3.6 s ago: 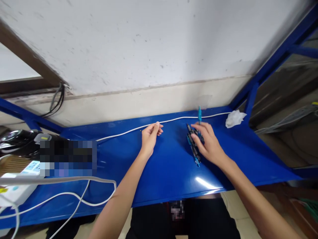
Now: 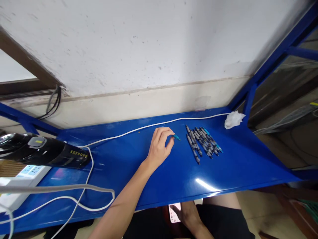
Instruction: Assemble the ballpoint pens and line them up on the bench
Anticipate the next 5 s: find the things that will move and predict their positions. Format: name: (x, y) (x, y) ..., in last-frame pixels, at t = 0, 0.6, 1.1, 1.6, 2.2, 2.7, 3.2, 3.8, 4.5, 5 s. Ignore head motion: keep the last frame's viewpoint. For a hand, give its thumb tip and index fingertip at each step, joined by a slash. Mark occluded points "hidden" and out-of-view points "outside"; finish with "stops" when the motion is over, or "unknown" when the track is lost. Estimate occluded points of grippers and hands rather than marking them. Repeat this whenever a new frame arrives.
teal ballpoint pen: (172, 135) (173, 136) (174, 136) (173, 135) (173, 138) (167, 136) (164, 133) (165, 131) (167, 132) (170, 136)
left hand: (172, 138)/(175, 135) (173, 139)/(176, 136) (173, 139)/(176, 136) (173, 139)/(177, 137) (176, 136)/(171, 133) (168, 130)/(169, 130) (163, 128)/(162, 129) (166, 130)/(161, 128) (171, 134)/(165, 133) (171, 132)/(170, 128)

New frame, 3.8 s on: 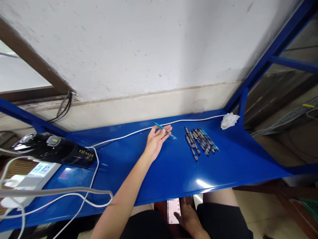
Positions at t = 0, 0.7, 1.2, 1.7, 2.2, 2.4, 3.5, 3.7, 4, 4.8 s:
teal ballpoint pen: (165, 131) (167, 132) (170, 135) (162, 128) (162, 131) (163, 130) (157, 129) (154, 127) (153, 126) (163, 129)
left hand: (166, 130)/(161, 128) (170, 133)/(166, 133) (170, 132)/(170, 128) (161, 127)/(163, 124) (157, 125)/(158, 127) (158, 125)/(157, 124) (156, 124)/(156, 130) (152, 122)/(152, 127) (149, 123)/(150, 127) (163, 128)/(162, 128)
right hand: (179, 214)/(184, 197) (176, 220)/(180, 201) (183, 209)/(185, 218) (162, 128)/(166, 135) (162, 130)/(164, 138) (163, 130)/(164, 138) (166, 132)/(167, 131) (167, 129)/(165, 130) (169, 127)/(167, 127) (166, 132)/(167, 132)

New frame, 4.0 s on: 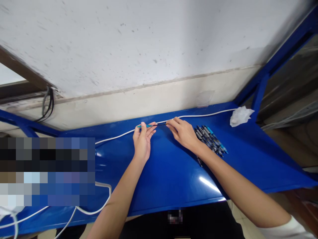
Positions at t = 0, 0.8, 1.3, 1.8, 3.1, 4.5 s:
teal ballpoint pen: (150, 125) (161, 129) (161, 129) (162, 129) (160, 129) (172, 121)
left hand: (144, 122)/(146, 126) (161, 128)/(160, 127) (161, 129)/(160, 126) (162, 129)/(160, 126) (159, 129)/(155, 123) (165, 131)/(164, 128)
right hand: (168, 126)/(166, 126) (164, 132)/(166, 131) (165, 132)/(166, 133) (165, 132)/(163, 134) (164, 132)/(164, 135) (173, 118)/(176, 124)

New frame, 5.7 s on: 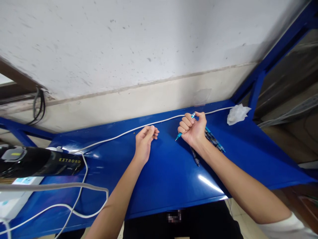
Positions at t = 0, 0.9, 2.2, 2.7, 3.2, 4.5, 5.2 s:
teal ballpoint pen: (185, 127) (162, 124) (157, 150) stops
black ballpoint pen: (193, 153) (193, 153) (189, 152) (171, 135) (172, 128) stops
left hand: (154, 127)/(157, 130) (155, 128)/(155, 126) outside (177, 204)/(176, 201) unknown
right hand: (196, 107)/(194, 123) (173, 113)/(172, 124) (176, 137)/(182, 139) (165, 130)/(165, 131) (161, 136)/(160, 135) (169, 128)/(163, 126) (164, 131)/(166, 131)

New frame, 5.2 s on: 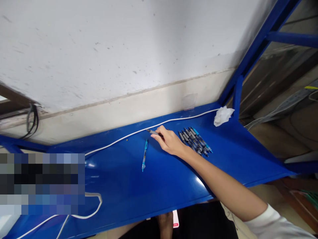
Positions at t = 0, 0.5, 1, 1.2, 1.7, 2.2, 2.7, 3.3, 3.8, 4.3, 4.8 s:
black ballpoint pen: (158, 134) (156, 134) (156, 135) (156, 135) (159, 133) (161, 133) (160, 133) (157, 135) (154, 136) (148, 135) (147, 133)
left hand: (171, 199)/(168, 195) (167, 200)/(164, 198) (169, 205)/(164, 202) (170, 212)/(165, 206) (167, 211)/(166, 211) unknown
right hand: (152, 136)/(156, 136) (152, 137)/(154, 137) (152, 137)/(154, 137) (153, 137)/(153, 138) (155, 135)/(156, 133) (157, 134)/(153, 134) (156, 136)/(154, 133) (157, 137)/(154, 131) (153, 139)/(151, 131) (152, 137)/(155, 137) (153, 136)/(154, 138)

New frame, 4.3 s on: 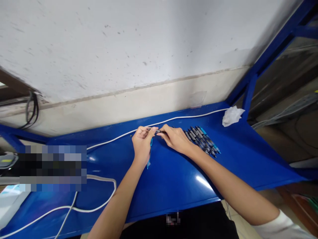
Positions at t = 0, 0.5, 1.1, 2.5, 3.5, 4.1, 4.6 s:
black ballpoint pen: (155, 132) (154, 129) (155, 131) (143, 127) (155, 129) stops
left hand: (156, 128)/(151, 132) (157, 129)/(157, 127) (154, 126)/(150, 133) (137, 121)/(140, 126) (157, 129)/(157, 125) (157, 129)/(156, 124) (156, 129)/(154, 124)

